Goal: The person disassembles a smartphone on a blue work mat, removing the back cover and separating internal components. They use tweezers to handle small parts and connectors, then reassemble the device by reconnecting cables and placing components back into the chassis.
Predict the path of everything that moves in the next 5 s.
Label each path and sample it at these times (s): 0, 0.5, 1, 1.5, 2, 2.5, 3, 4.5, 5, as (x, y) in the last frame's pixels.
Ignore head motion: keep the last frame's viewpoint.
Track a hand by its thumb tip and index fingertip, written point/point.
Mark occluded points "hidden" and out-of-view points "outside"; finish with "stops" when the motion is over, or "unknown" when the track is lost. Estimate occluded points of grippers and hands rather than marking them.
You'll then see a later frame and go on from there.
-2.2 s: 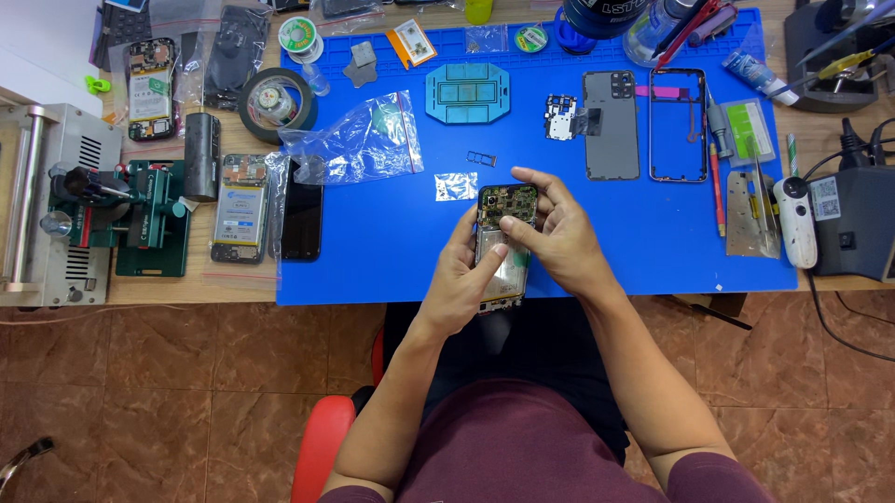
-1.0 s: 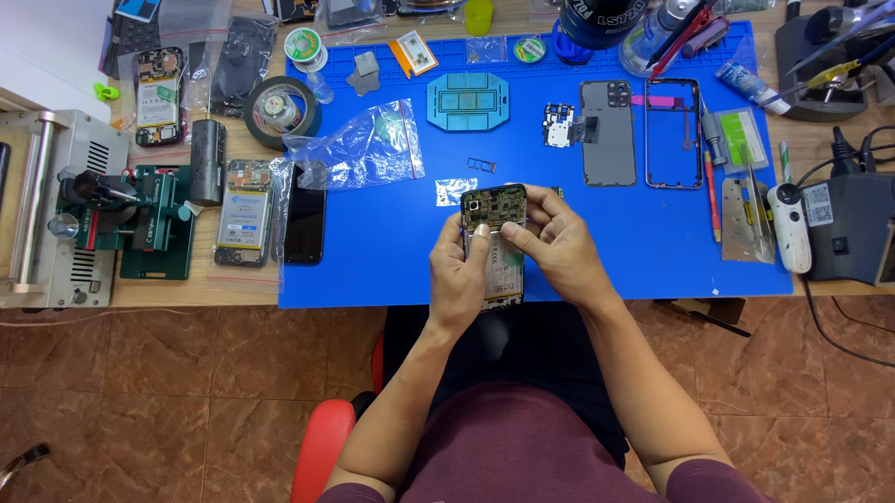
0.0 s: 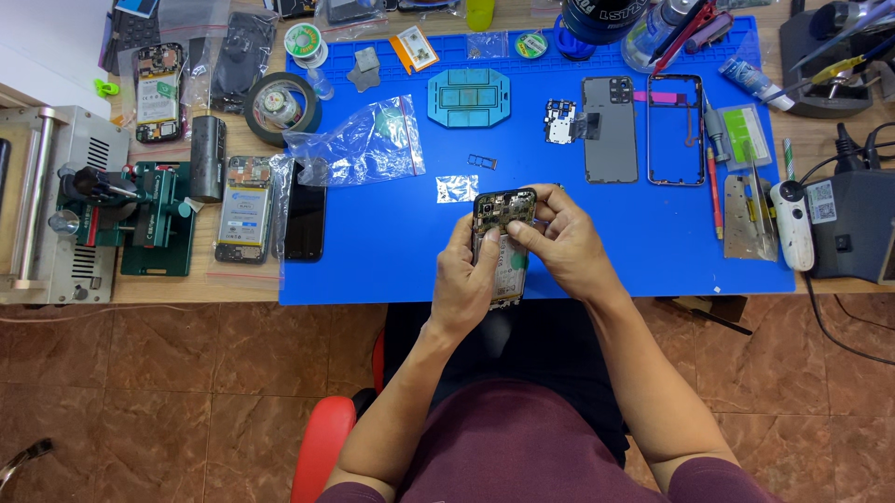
opened smartphone chassis with battery and green motherboard: (503, 247) (504, 249) (481, 244) (479, 249) (481, 248) (483, 250) (485, 249) (437, 235) (433, 233)
long metal tweezers: (758, 200) (758, 200) (758, 200) (758, 200) (758, 200) (758, 200) (758, 200) (758, 200) (734, 199)
left hand: (496, 233)/(501, 211) (495, 234)/(503, 215) (494, 206)/(455, 197) (487, 218)/(473, 213) (489, 222)/(483, 218) (489, 222)/(482, 219) (489, 223)/(483, 219) (445, 212)/(430, 193) (423, 200)/(417, 194)
right hand: (510, 224)/(513, 196) (510, 225)/(512, 190) (509, 230)/(507, 182) (508, 225)/(501, 212) (508, 228)/(505, 216) (513, 222)/(511, 217) (513, 221)/(512, 218) (629, 218)/(630, 205) (774, 170)/(784, 169)

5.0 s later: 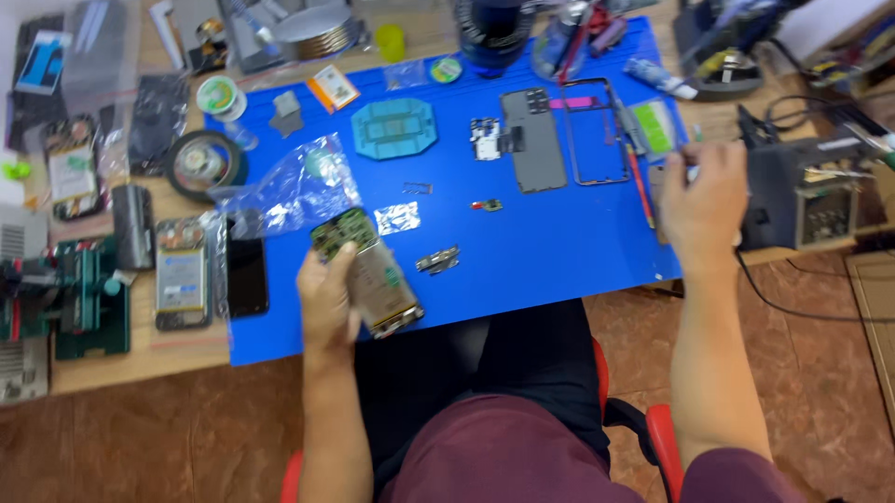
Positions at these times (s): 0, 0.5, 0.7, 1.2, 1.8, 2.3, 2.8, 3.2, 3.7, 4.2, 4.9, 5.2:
opened smartphone chassis with battery and green motherboard: (369, 272) (404, 262) (420, 266) (435, 293) (456, 335) (471, 378) (470, 391) (468, 383) (439, 243) (434, 207) stops
long metal tweezers: (640, 199) (620, 199) (610, 194) (525, 213) (527, 254) (530, 296) (527, 308) (523, 300) (479, 159) (481, 142) (480, 172) (480, 164)
left hand: (351, 243)/(346, 237) (399, 236)/(403, 213) (422, 239)/(428, 220) (450, 266)/(445, 253) (459, 301)/(452, 296) (457, 349)/(457, 321) (452, 335)/(467, 346) (452, 333)/(461, 330) (408, 195)/(419, 195) (400, 161)/(406, 155) (409, 168)/(416, 161) (415, 170)/(422, 162)
right hand: (675, 158)/(683, 156) (580, 207)/(584, 203) (570, 202)/(573, 190) (486, 233)/(491, 221) (495, 267)/(501, 262) (501, 309)/(506, 304) (491, 325)/(495, 316) (488, 314)/(494, 305) (438, 178)/(445, 169) (434, 156)/(447, 143) (432, 174)/(440, 163) (440, 163)/(445, 157)

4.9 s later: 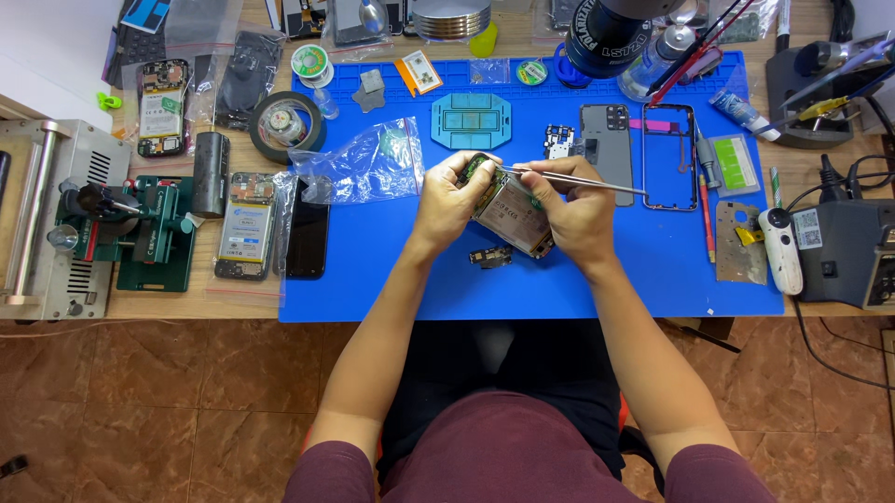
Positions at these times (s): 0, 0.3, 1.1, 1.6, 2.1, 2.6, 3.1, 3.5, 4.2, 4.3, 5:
long metal tweezers: (576, 180) (573, 173) (572, 168) (567, 170) (566, 174) (563, 175) (561, 172) (561, 174) (547, 187) stops
right hand: (520, 174)/(529, 165) (527, 165)/(532, 160) (521, 161)/(528, 160) (518, 163)/(525, 162) (513, 167)/(522, 166) (513, 167)/(520, 165) (512, 166)/(519, 164) (510, 169)/(517, 165) (502, 177)/(510, 171) stops

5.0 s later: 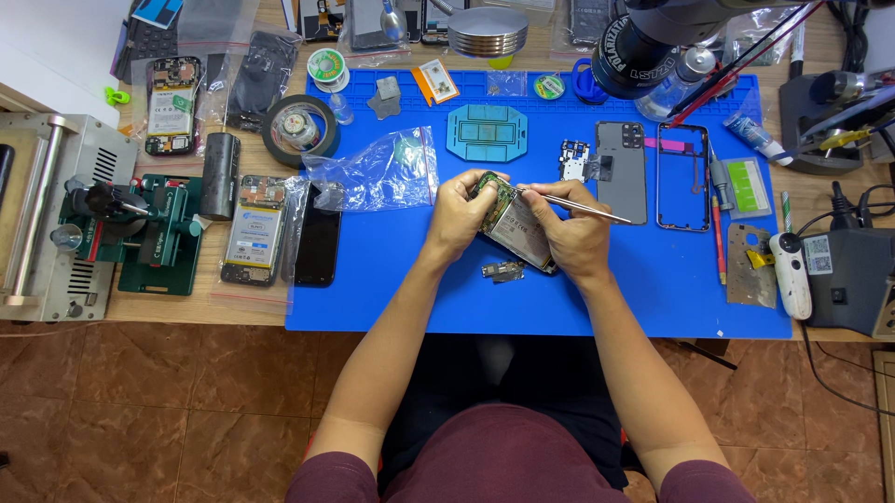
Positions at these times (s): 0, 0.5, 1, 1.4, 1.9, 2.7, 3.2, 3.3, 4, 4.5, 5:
opened smartphone chassis with battery and green motherboard: (515, 224) (515, 225) (514, 224) (518, 225) (539, 225) (545, 208) stops
long metal tweezers: (572, 205) (571, 213) (566, 220) (577, 203) (568, 188) (578, 161) (573, 161) (573, 161) (573, 171) (578, 161) (582, 161)
left hand: (497, 186)/(509, 175) (500, 188)/(509, 179) (498, 188)/(506, 178) (498, 191)/(507, 180) (533, 189)/(548, 177) (546, 179)/(554, 154) (537, 185)/(545, 165) (537, 185)/(544, 165) (541, 193)/(548, 160) (548, 198)/(551, 161) (549, 202)/(551, 172)
right hand: (524, 191)/(533, 186) (521, 196)/(530, 191) (519, 201)/(527, 198) (557, 175)/(546, 158) (544, 192)/(551, 170) (563, 167)/(576, 157) (549, 168)/(566, 152) (549, 167)/(568, 151) (559, 162)/(578, 153) stops

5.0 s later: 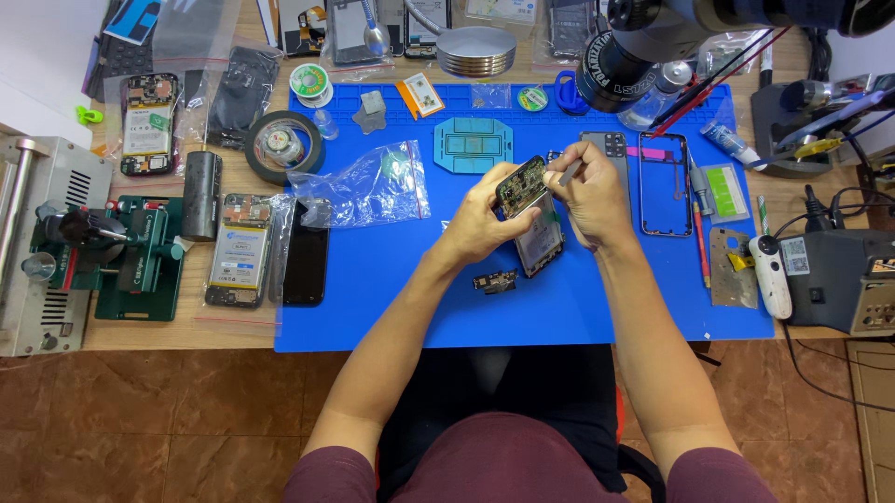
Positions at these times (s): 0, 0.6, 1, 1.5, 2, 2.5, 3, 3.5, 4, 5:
opened smartphone chassis with battery and green motherboard: (531, 218) (531, 216) (530, 216) (531, 214) (527, 216) (527, 213) (526, 213) (526, 212) (504, 189) (442, 219)
long metal tweezers: (569, 173) (572, 174) (571, 174) (638, 213) (633, 220) stops
left hand: (538, 214)/(540, 185) (536, 211)/(535, 183) (533, 209)/(535, 183) (534, 208)/(528, 175) (531, 206)/(527, 166) (533, 203)/(530, 166) (534, 205)/(532, 170) (529, 203)/(529, 172) (500, 176)/(493, 154) (459, 223)/(452, 190)
right hand: (543, 175)/(565, 163) (543, 175)/(566, 161) (545, 173)/(563, 160) (614, 235)/(614, 208) (563, 194)/(557, 186) (547, 191)/(550, 193) (549, 190)/(554, 196) (548, 189)/(552, 199) (566, 181)/(558, 171) (560, 249)/(565, 246)

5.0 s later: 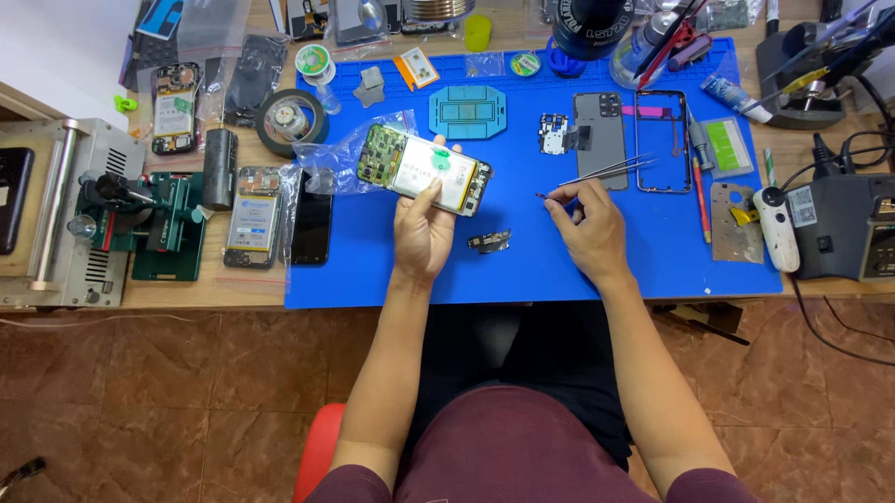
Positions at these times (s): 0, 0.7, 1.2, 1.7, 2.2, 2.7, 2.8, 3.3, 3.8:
opened smartphone chassis with battery and green motherboard: (424, 170) (456, 184) (454, 186) (458, 190) (463, 191) (464, 194) (463, 194) (461, 199) (493, 198)
small circuit board with red tip: (548, 200) (538, 192) (527, 202) (518, 211) (519, 211) (521, 211) (518, 210) (517, 209) (548, 175)
left hand: (439, 173)/(433, 143) (475, 195)/(462, 155) (470, 198)/(462, 158) (480, 201)/(469, 161) (486, 204)/(476, 164) (486, 205)/(473, 166) (484, 206)/(470, 166) (482, 207)/(468, 169) (422, 217)/(468, 182)
right hand: (547, 202)/(552, 200) (541, 197)/(541, 188) (539, 196)/(535, 187) (527, 206)/(526, 196) (530, 204)/(528, 189) (528, 199)/(530, 193) (523, 202)/(527, 193) (522, 197)/(526, 192) (553, 188)/(558, 163)

